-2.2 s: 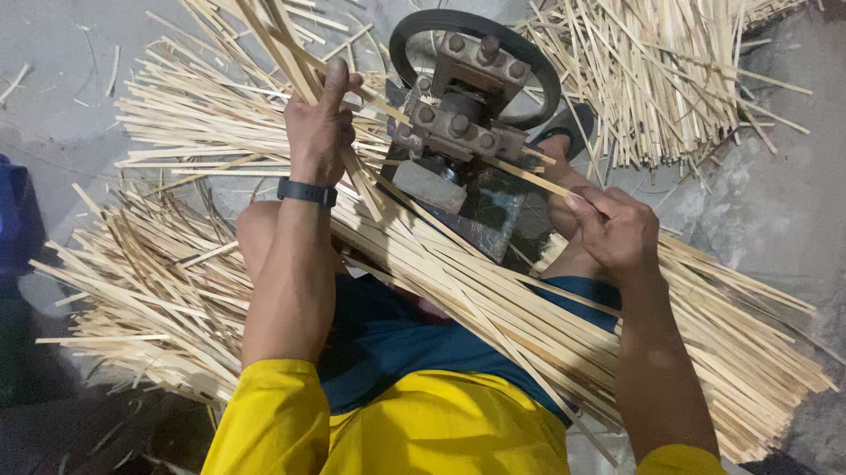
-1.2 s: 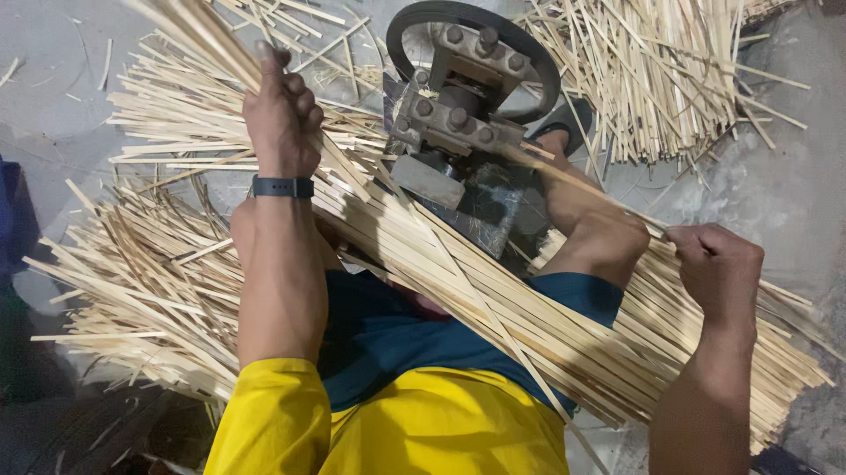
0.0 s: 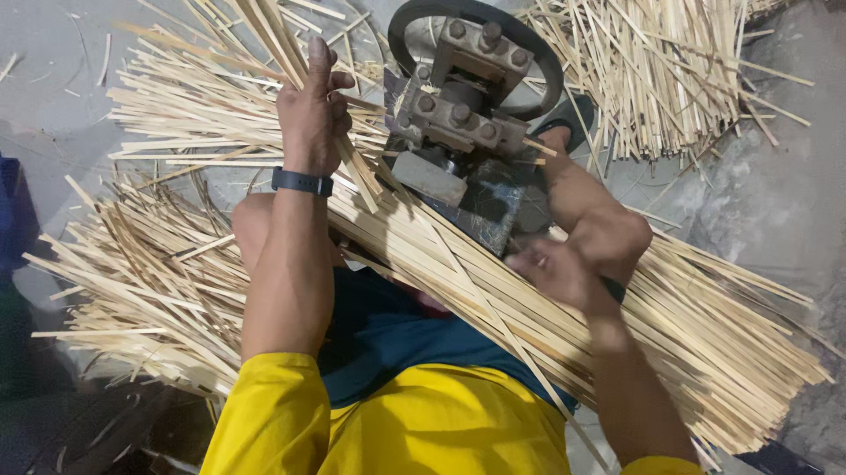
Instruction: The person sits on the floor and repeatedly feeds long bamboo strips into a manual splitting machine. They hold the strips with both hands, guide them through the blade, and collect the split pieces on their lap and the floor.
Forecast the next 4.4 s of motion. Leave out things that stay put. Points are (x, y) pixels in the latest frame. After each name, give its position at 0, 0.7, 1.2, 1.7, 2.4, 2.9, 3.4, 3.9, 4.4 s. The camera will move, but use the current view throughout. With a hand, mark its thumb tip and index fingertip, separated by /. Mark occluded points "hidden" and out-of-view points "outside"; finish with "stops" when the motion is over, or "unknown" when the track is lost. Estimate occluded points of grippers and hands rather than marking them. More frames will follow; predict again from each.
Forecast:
bundle of bamboo strips: (291, 63) (285, 67) (283, 64) (299, 67) (295, 68) (290, 71) (303, 84) (247, 79) (249, 76)
thin bamboo strip: hidden hidden hidden hidden hidden (607, 206) (572, 258) hidden hidden
thin bamboo strip: hidden hidden hidden hidden hidden hidden (375, 103) (647, 235) hidden
left hand: (318, 44)/(338, 64) (314, 43)/(327, 77) (316, 47)/(329, 77) (335, 55)/(343, 68) (327, 54)/(337, 80) (331, 57)/(333, 83) (347, 81)/(355, 91) (263, 59)/(288, 59) (268, 53)/(292, 54)
right hand: (515, 261)/(520, 251) (568, 240)/(577, 238) (702, 233)/(708, 237) (610, 200)/(611, 201) (629, 236)/(630, 240) (586, 206)/(582, 199) (531, 238)/(546, 230) (671, 241)/(674, 235) (614, 199)/(616, 206)

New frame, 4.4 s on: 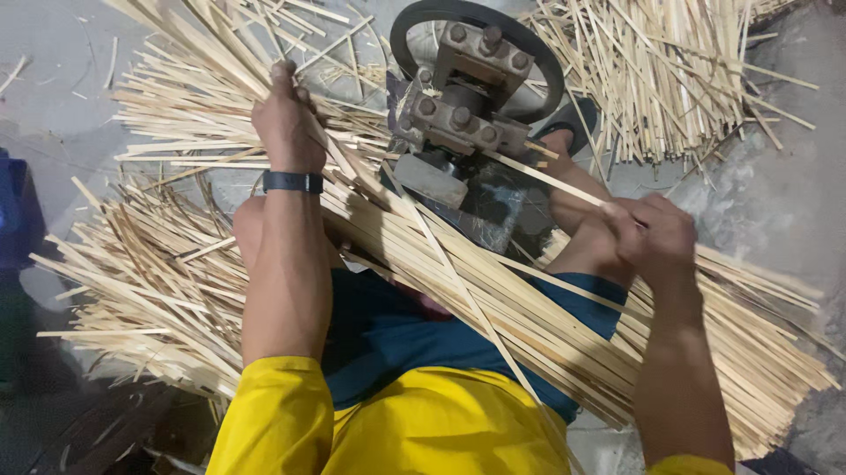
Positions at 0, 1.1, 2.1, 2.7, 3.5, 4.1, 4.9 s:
bundle of bamboo strips: (254, 79) (274, 73) (286, 75) (281, 72) (278, 68) (262, 68) (269, 69)
thin bamboo strip: hidden hidden hidden hidden (511, 150) (585, 250) hidden
thin bamboo strip: hidden hidden hidden hidden hidden (360, 99) (645, 257)
left hand: (273, 56)/(296, 58) (288, 55)/(312, 66) (314, 53)/(315, 87) (312, 50)/(314, 89) (286, 45)/(323, 55) (275, 41)/(298, 43) (286, 46)/(315, 59)
right hand: (616, 202)/(619, 209) (673, 250)/(680, 244) (517, 277)/(518, 274) (598, 244)/(599, 248) (534, 221)/(547, 207) (572, 248)/(573, 245) (674, 263)/(677, 256)

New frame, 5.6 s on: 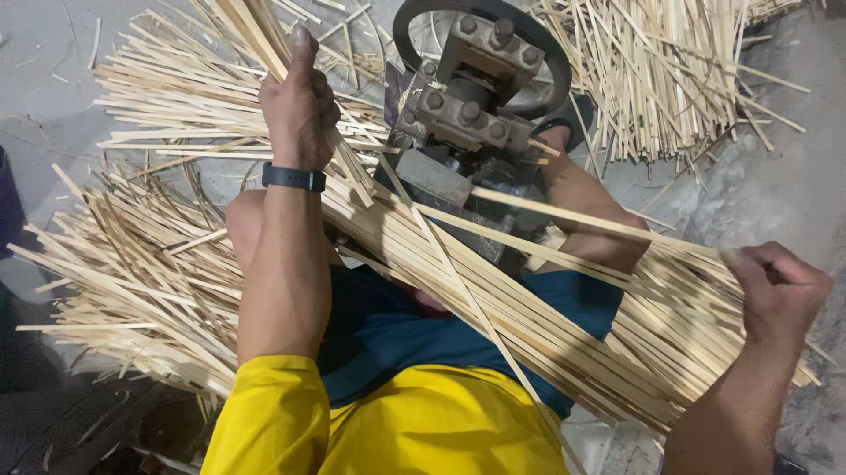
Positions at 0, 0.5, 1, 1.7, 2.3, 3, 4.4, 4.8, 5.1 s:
bundle of bamboo strips: (272, 59) (422, 98) (192, 59) (272, 59) (276, 69) (283, 66) (242, 70) (261, 66) (268, 70)
thin bamboo strip: (661, 240) (618, 188) (546, 252) hidden hidden hidden hidden hidden hidden
thin bamboo strip: hidden hidden hidden (678, 223) (556, 259) hidden hidden hidden hidden
left hand: (300, 35)/(318, 57) (422, 152)/(436, 159) (195, 26)/(237, 37) (298, 37)/(311, 67) (309, 49)/(316, 74) (326, 49)/(334, 75) (245, 32)/(274, 46) (281, 37)/(303, 53) (289, 36)/(311, 64)
right hand: (735, 256)/(734, 265) (675, 165)/(677, 182) (523, 244)/(529, 236) (643, 197)/(653, 205) (517, 246)/(522, 240) (619, 209)/(626, 213) (708, 242)/(708, 246) (693, 228)/(701, 235) (637, 212)/(641, 213)

